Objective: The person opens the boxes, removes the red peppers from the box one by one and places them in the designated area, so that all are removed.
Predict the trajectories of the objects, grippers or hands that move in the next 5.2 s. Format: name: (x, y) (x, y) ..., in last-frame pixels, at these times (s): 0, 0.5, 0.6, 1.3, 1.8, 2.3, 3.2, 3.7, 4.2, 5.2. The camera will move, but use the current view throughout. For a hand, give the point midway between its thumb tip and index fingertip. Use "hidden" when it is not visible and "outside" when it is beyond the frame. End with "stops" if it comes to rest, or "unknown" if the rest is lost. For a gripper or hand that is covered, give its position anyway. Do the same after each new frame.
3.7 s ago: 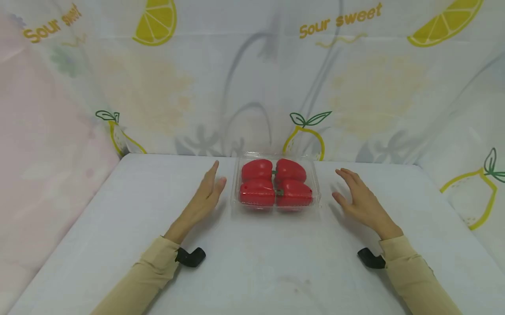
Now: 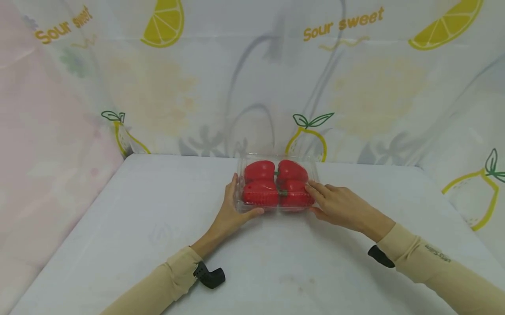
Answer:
clear plastic clamshell box: (278, 183) (278, 183) (279, 183) (278, 183) (278, 184) (278, 184) (280, 183) (280, 179) (280, 172) (280, 164)
right hand: (306, 200) (306, 200) (307, 200) (308, 199) (309, 199) (309, 199) (314, 194) (324, 179) (328, 160) (316, 143)

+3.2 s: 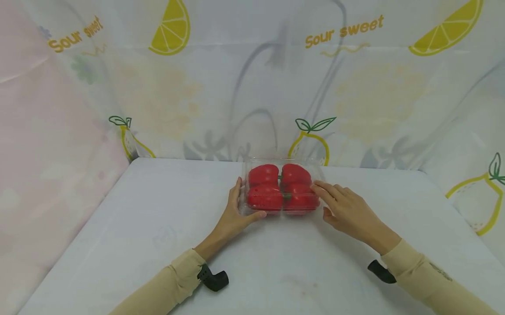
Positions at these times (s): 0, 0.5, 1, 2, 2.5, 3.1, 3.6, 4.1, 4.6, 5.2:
clear plastic clamshell box: (282, 186) (283, 182) (283, 176) (283, 167) stops
left hand: (248, 194) (238, 185) stops
right hand: (317, 198) (327, 183) (330, 164) (318, 147) (315, 147) (317, 163) (302, 188) (296, 194) (295, 197) (293, 198)

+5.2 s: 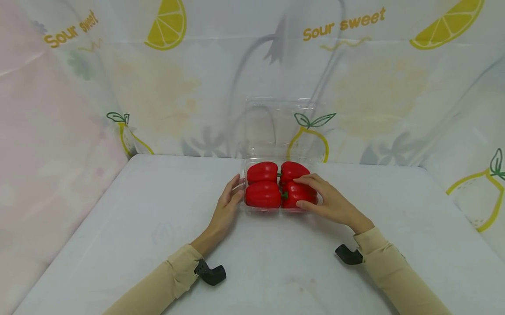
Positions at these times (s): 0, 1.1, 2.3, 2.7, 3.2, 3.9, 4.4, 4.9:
red bell pepper: (300, 195) (301, 195) (303, 194) (302, 192) (302, 187) (303, 181) (307, 176) (312, 171)
right hand: (292, 194) (291, 193) (294, 187) (296, 183) (300, 179) (306, 171) (311, 167) (316, 164)

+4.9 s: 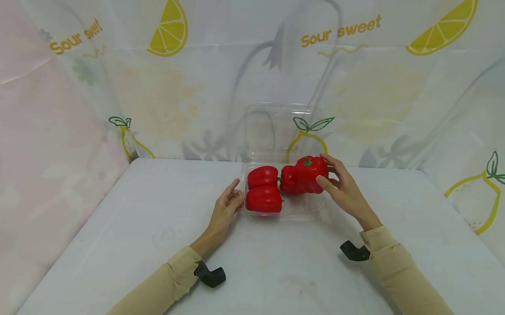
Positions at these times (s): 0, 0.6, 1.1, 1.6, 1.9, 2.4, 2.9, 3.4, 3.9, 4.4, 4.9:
red bell pepper: (312, 174) (320, 168) (329, 165) (336, 165) (338, 167) (339, 173) (336, 175) (331, 173) stops
right hand: (315, 167) (325, 162) (334, 158) (343, 156) (344, 159) (344, 163) (340, 164) (333, 163) stops

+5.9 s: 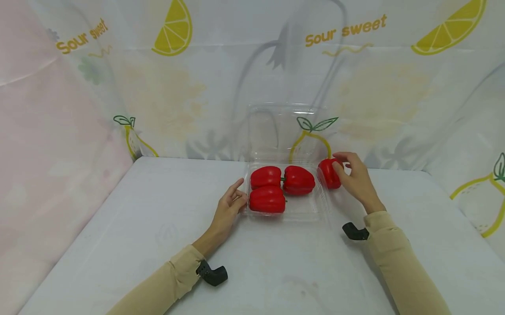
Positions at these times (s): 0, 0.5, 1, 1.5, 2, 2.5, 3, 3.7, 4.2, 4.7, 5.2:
right hand: (331, 160) (322, 163) (312, 170) (303, 175) (293, 181) (287, 184) (287, 183) (288, 183) (289, 182) (290, 180) (293, 176)

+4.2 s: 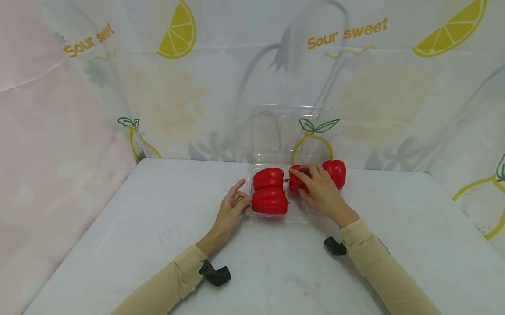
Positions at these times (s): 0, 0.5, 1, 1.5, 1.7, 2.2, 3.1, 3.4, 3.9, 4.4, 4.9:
red bell pepper: (304, 179) (305, 177) (307, 174) (311, 170) (313, 168) (318, 165) (339, 156) (345, 157) (353, 157) (360, 159) (365, 164)
right hand: (291, 183) (292, 181) (296, 177) (302, 171) (304, 169) (311, 165) (338, 153) (344, 151) (356, 149) (364, 150) (370, 154)

